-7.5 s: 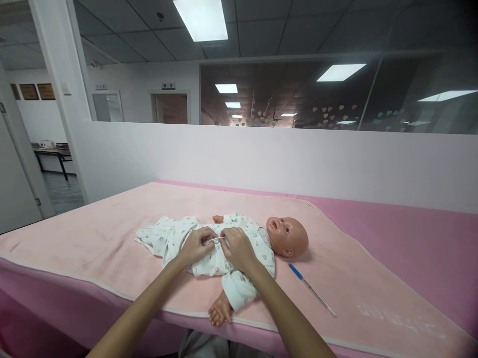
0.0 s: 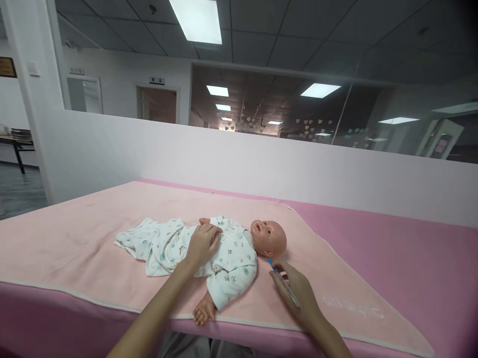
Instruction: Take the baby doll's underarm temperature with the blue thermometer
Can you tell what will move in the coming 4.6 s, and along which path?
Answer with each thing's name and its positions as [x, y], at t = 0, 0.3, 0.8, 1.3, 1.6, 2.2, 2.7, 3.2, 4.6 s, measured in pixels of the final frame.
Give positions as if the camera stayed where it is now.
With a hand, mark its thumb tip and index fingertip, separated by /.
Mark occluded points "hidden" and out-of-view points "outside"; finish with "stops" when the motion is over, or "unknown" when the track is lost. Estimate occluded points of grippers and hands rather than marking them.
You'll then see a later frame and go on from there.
blue-capped thermometer: [284, 282] [271, 283] [265, 273] stops
left hand: [219, 234]/[224, 235] [240, 234]/[242, 233] [234, 237]/[238, 237] [235, 236]/[238, 236] [236, 236]/[240, 235] [237, 236]/[242, 236] [220, 232]/[227, 229] [223, 243]/[226, 238] [224, 236]/[224, 237]
right hand: [275, 271]/[272, 269] [275, 275]/[262, 269] [241, 234]/[232, 224] [238, 241]/[231, 229] [239, 240]/[232, 231] [242, 240]/[237, 228] [245, 239]/[239, 230] [239, 239]/[234, 232] [233, 238]/[228, 238]

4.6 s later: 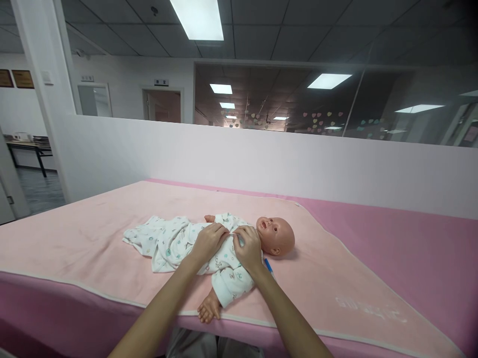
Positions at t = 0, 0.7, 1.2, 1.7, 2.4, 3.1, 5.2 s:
left hand: [228, 233]/[229, 234] [211, 241]/[211, 241] [210, 236]/[208, 240] [209, 238]/[210, 238] [208, 240]/[210, 236] [209, 241]/[213, 239] [230, 204]/[244, 211]

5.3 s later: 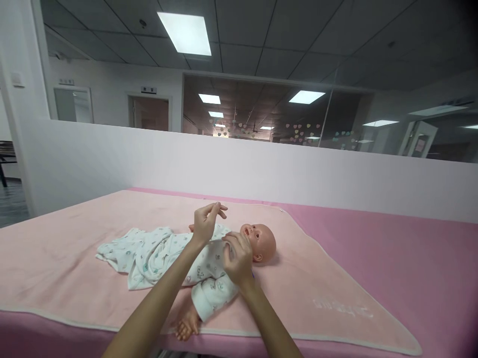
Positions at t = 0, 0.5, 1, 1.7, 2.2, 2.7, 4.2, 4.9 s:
left hand: [217, 211]/[226, 217] [229, 245]/[231, 237] [219, 229]/[220, 230] [213, 220]/[211, 224] [210, 218]/[210, 220] [210, 225]/[204, 232] [208, 228]/[198, 239] [207, 229]/[199, 234]
right hand: [229, 246]/[222, 240] [273, 312]/[273, 310] [277, 289]/[275, 291] [227, 229]/[225, 229] [229, 234]/[224, 231] [226, 237]/[222, 240] [265, 228]/[258, 224] [264, 228]/[257, 224]

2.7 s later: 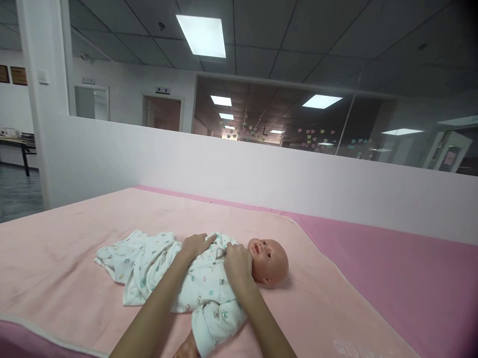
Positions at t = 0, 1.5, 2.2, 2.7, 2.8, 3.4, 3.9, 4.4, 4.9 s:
left hand: [215, 235]/[208, 241] [213, 239]/[202, 249] stops
right hand: [232, 251]/[228, 254] [277, 245]/[269, 239] [276, 245]/[268, 239] [274, 244]/[266, 246] stops

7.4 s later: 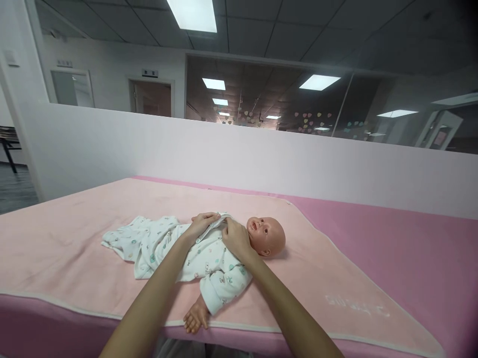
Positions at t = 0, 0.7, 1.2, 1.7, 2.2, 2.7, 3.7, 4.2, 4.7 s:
blue-capped thermometer: hidden hidden [247, 221] [224, 217] [222, 221] stops
left hand: [220, 215]/[222, 220] [221, 219]/[223, 221] [225, 232]/[229, 229] [210, 210]/[212, 210] [208, 217]/[215, 210] stops
right hand: [228, 229]/[225, 224] [233, 228]/[226, 224] [259, 215]/[257, 209] [239, 220]/[239, 220] stops

